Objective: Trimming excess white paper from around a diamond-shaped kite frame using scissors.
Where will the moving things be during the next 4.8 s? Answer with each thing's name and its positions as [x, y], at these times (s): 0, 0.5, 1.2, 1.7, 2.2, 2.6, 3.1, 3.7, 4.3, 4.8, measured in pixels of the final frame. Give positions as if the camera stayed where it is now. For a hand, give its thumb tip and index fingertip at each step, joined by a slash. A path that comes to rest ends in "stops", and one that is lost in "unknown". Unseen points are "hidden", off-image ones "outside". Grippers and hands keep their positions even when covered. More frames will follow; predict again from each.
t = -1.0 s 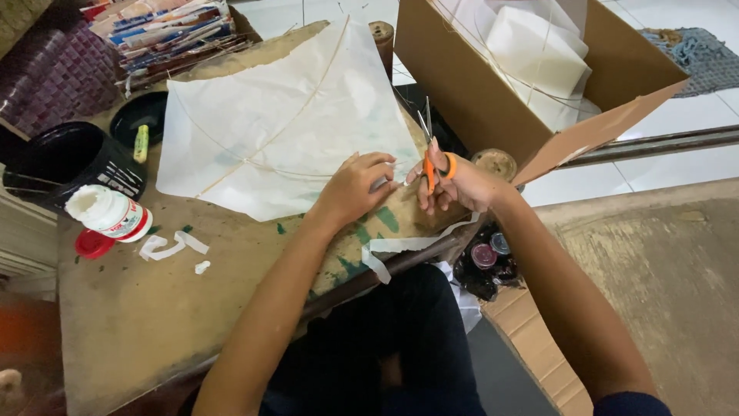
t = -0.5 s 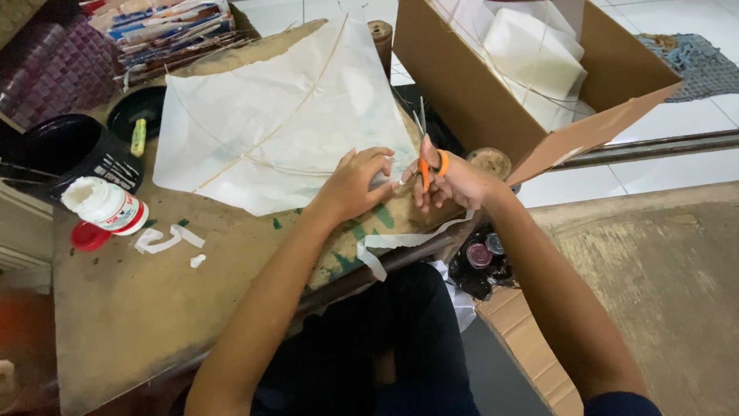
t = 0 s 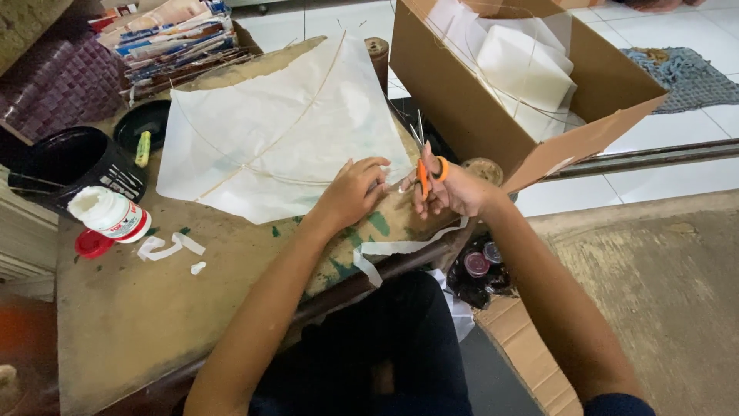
orange-handled scissors: [424, 162] [436, 195] [437, 207] [431, 204] stops
left hand: [389, 187]/[381, 187] [392, 190]/[386, 190] [388, 177]/[382, 181] [389, 180]/[388, 179] [391, 183]/[394, 169] stops
right hand: [427, 143]/[415, 192] [425, 180]/[433, 231] [429, 195]/[436, 244] [419, 192]/[422, 239] [420, 186]/[429, 226] [419, 185]/[431, 222] [418, 191]/[430, 227] [413, 198]/[436, 231] [416, 190]/[427, 229] [414, 192]/[426, 228]

